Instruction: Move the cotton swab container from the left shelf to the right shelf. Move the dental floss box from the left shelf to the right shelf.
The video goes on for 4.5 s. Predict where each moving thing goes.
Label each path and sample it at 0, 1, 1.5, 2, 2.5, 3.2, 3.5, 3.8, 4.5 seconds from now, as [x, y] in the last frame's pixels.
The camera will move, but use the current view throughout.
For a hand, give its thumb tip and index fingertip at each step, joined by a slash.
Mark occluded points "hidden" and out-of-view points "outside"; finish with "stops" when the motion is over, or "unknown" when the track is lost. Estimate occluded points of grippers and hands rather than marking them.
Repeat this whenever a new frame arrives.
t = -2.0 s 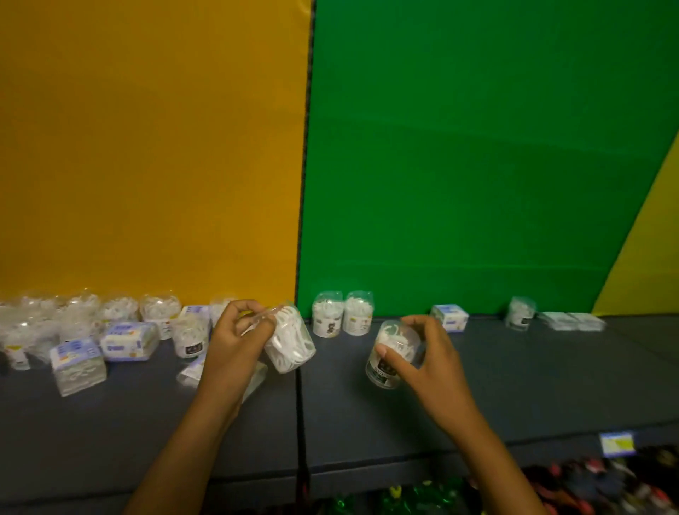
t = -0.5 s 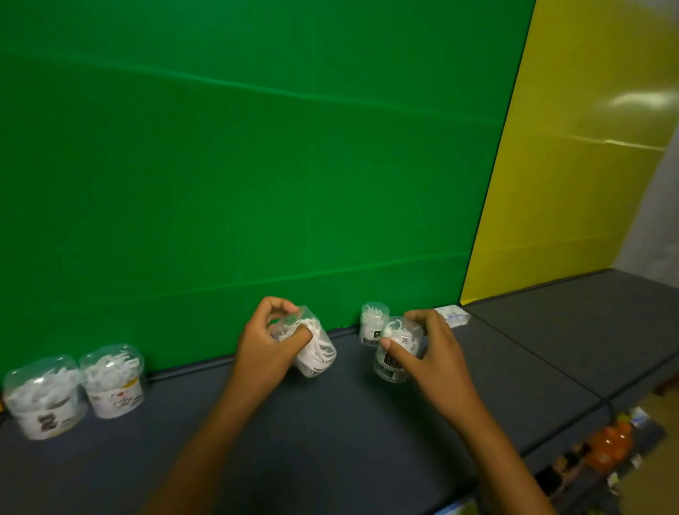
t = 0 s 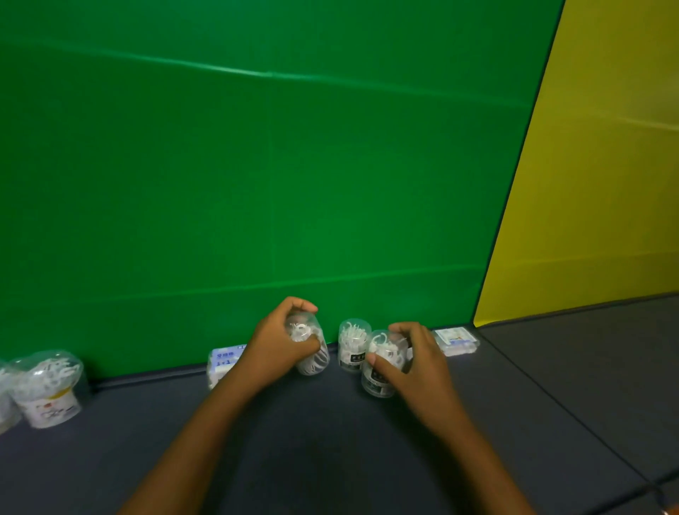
clear round swab tub with black label: [308, 343] [325, 339] stops
clear round swab tub with black label: [384, 364] [350, 361] [336, 369] [344, 363] [351, 358] stops
left hand: [317, 341]/[314, 313] [318, 351]/[305, 324] [276, 377]/[265, 350] [177, 454]/[161, 415] outside unknown
right hand: [369, 355]/[390, 330] [352, 364]/[358, 332] [333, 378]/[349, 354] [278, 399]/[288, 357] outside unknown

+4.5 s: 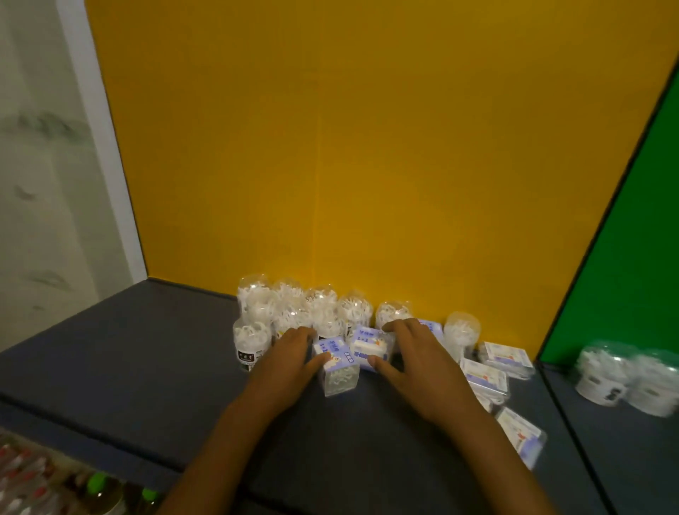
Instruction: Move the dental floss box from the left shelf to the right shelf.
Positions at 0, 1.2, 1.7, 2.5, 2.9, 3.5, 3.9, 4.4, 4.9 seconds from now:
thick dental floss box with purple label: [336, 365] [283, 341] [291, 340] outside outside outside outside outside outside
thick dental floss box with purple label: [370, 346] [370, 352] [394, 335] outside outside outside outside outside outside
left hand: [329, 350]/[318, 330] [279, 349]/[265, 317] [290, 355]/[271, 317] outside outside outside outside outside outside
right hand: [367, 354]/[380, 320] [358, 356]/[377, 327] [391, 364]/[402, 320] outside outside outside outside outside outside

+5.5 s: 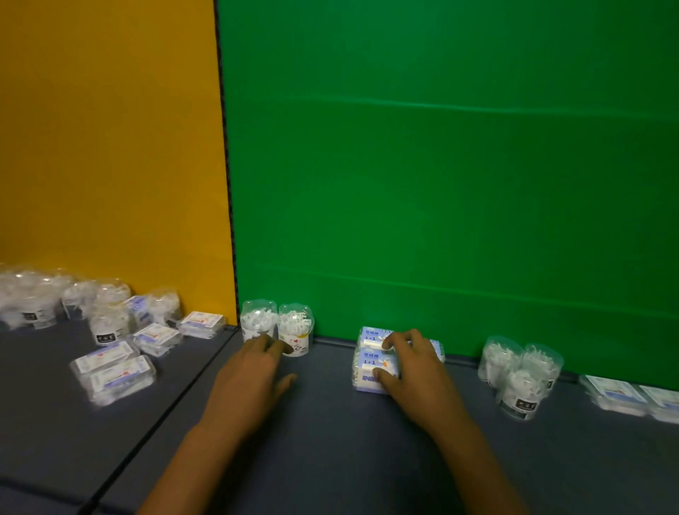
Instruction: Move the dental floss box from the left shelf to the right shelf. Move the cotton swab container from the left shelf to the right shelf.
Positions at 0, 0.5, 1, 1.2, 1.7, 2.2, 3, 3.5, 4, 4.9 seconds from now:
clear round swab tub with white and yellow label: [2, 311] [2, 311] [2, 311] [2, 311] [2, 311] [2, 311] [2, 311] [4, 308] [19, 310] [2, 349]
left hand: [300, 371]/[294, 341] [122, 401]/[122, 366] outside outside outside outside outside outside outside outside
right hand: [374, 367]/[382, 347] [206, 379]/[232, 341] outside outside outside outside outside outside outside outside

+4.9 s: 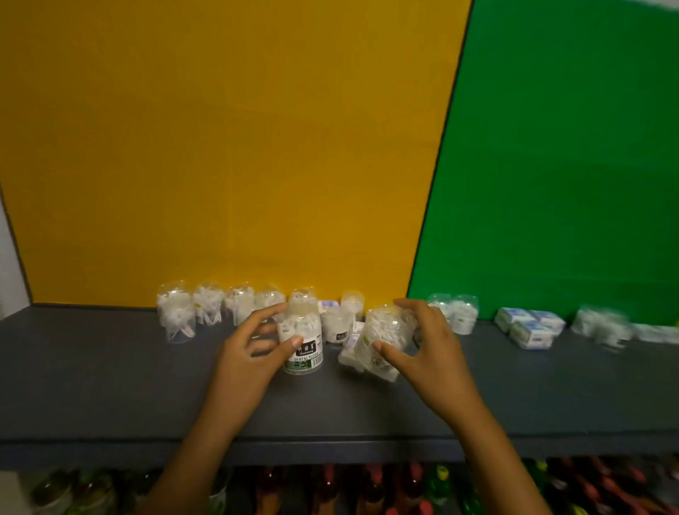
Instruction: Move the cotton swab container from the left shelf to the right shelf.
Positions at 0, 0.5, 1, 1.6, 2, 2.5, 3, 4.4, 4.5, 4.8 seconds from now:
clear round swab tub with black label: [300, 342] [439, 379] [453, 334] [423, 315] [434, 313] [559, 318] outside [653, 324] [648, 330] [640, 331]
clear round swab tub with white and yellow label: [383, 340] [518, 386] [511, 348] [447, 331] stops
left hand: [299, 342]/[290, 305] [444, 383]/[434, 346] [458, 335]/[447, 306] [427, 312]/[414, 290] [438, 312]/[426, 290] [568, 320]/[555, 294] outside [664, 327]/[648, 309] [658, 333]/[642, 314] [649, 333]/[633, 316]
right hand: [376, 344]/[393, 304] [528, 397]/[546, 352] [518, 352]/[528, 317] [453, 328]/[458, 302] [459, 329]/[462, 298] [603, 336]/[602, 314] outside outside/[678, 305] outside/[674, 309] [678, 329]/[665, 314]

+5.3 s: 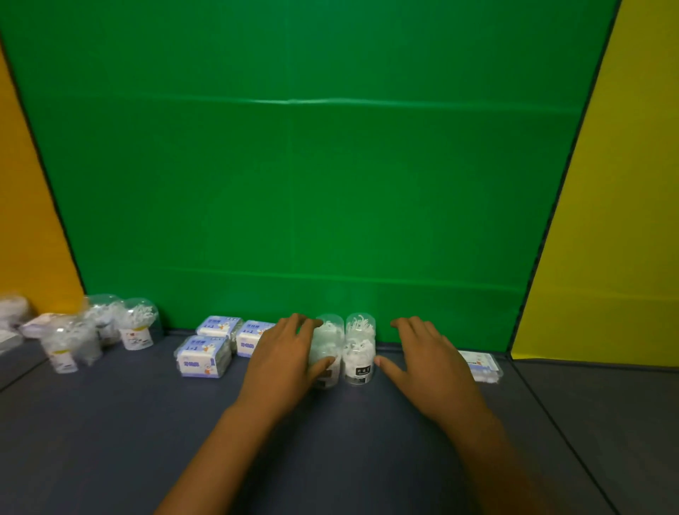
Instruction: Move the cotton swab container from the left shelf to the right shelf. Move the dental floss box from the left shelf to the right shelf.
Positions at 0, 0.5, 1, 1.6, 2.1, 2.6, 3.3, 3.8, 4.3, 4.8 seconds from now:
flat clear dental floss box: outside outside outside outside outside outside outside outside outside [98, 401]
left hand: [334, 356]/[321, 320] [116, 405]/[104, 349] outside outside outside outside outside outside outside outside
right hand: [375, 350]/[390, 319] [180, 387]/[212, 339] outside outside outside outside outside outside outside [94, 422]/[128, 399]

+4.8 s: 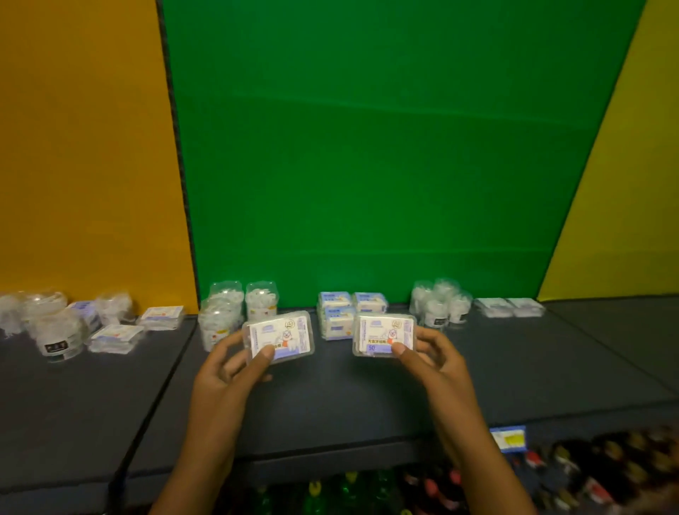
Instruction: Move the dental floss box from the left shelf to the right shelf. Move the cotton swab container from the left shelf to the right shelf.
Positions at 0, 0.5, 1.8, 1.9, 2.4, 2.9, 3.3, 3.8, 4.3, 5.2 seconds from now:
flat clear dental floss box: [279, 338] [453, 325] [518, 315] [515, 317] [512, 315] [513, 315] [513, 315] [513, 315] [513, 315] hidden
flat clear dental floss box: [384, 334] [551, 341] [586, 283] [586, 284] [576, 289] [553, 314] [541, 312] [569, 311] [569, 311] hidden
left hand: [270, 353]/[261, 330] [449, 335]/[439, 316] [521, 311]/[502, 302] [519, 311]/[499, 304] [512, 308]/[496, 316] [530, 290]/[515, 279] [525, 293]/[512, 280] [515, 298]/[498, 279] [461, 359]/[428, 327] outside
right hand: [396, 346]/[403, 331] [572, 355]/[577, 343] [597, 286]/[599, 270] [598, 287]/[600, 271] [587, 290]/[584, 277] [559, 310]/[557, 305] [548, 309]/[546, 307] [551, 290]/[545, 273] [501, 334]/[484, 301] [232, 437]/[221, 375]

